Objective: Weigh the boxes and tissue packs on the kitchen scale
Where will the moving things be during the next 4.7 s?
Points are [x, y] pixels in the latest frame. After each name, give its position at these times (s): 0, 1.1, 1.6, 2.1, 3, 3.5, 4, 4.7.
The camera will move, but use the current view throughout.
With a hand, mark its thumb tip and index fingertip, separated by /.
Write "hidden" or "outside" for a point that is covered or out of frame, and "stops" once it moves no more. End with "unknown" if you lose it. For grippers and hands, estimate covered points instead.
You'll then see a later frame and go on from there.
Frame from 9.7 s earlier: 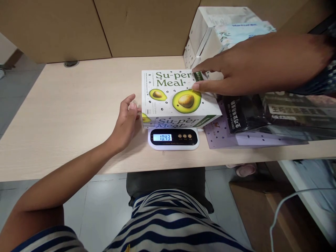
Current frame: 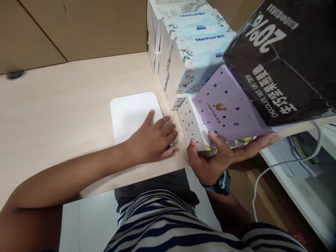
dark brown 20% chocolate crisp box: [289, 63] [289, 63] [320, 50] [110, 105] [129, 112] [129, 112] [129, 112] [125, 111]
left hand: [177, 146]/[173, 134] [185, 149]/[191, 118] [286, 175]/[331, 43] [61, 211]/[27, 149] [67, 137]/[88, 108] [69, 138]/[84, 105] [75, 140]/[86, 104] unknown

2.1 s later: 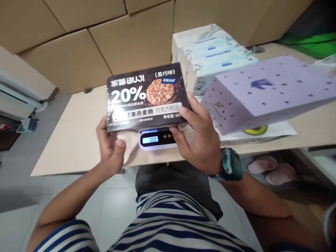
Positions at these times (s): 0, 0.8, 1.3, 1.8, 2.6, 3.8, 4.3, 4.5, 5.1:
dark brown 20% chocolate crisp box: [146, 97] [155, 106] [155, 106] [155, 106] [151, 107] [109, 82] [113, 86] stops
purple dotted tea box: [265, 94] [265, 94] [265, 94] [265, 94] [265, 94] [265, 94] [254, 92] [244, 77] [153, 106]
left hand: [120, 143]/[113, 113] [117, 120]/[128, 105] [117, 121]/[126, 103] [121, 122]/[127, 103] unknown
right hand: [173, 129]/[171, 107] [172, 127]/[183, 100] [175, 125]/[186, 98] [175, 124]/[185, 98] [162, 113]/[172, 99] outside [316, 85]/[283, 81] unknown

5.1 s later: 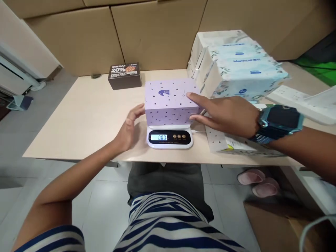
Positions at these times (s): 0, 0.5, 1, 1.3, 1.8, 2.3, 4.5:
dark brown 20% chocolate crisp box: [125, 76] [125, 76] [125, 76] [125, 76] [125, 76] [125, 76] [118, 76]
purple dotted tea box: [171, 102] [175, 100] [175, 100] [175, 100] [175, 100] [175, 100] [159, 53]
left hand: [125, 119]/[146, 106] [124, 99]/[137, 95] [129, 98]/[138, 97] [131, 99]/[139, 96] [132, 101]/[141, 96] [134, 102]/[141, 96] [119, 74]/[110, 74]
right hand: [192, 117]/[187, 95] [214, 114]/[225, 83] [213, 114]/[227, 82] [212, 115]/[226, 84] [218, 111]/[219, 87] [234, 116]/[214, 98] [166, 37]/[187, 26]

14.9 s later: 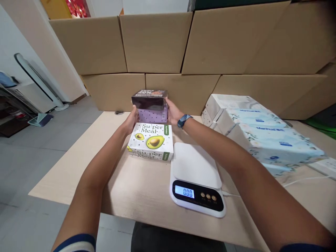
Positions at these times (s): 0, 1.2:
white Super Meal avocado box: [151, 141] [149, 148]
dark brown 20% chocolate crisp box: [150, 98] [147, 115]
purple dotted tea box: [152, 114] [152, 139]
left hand: [136, 101]/[149, 108] [144, 152]/[137, 130]
right hand: [166, 93]/[154, 101] [176, 131]/[164, 120]

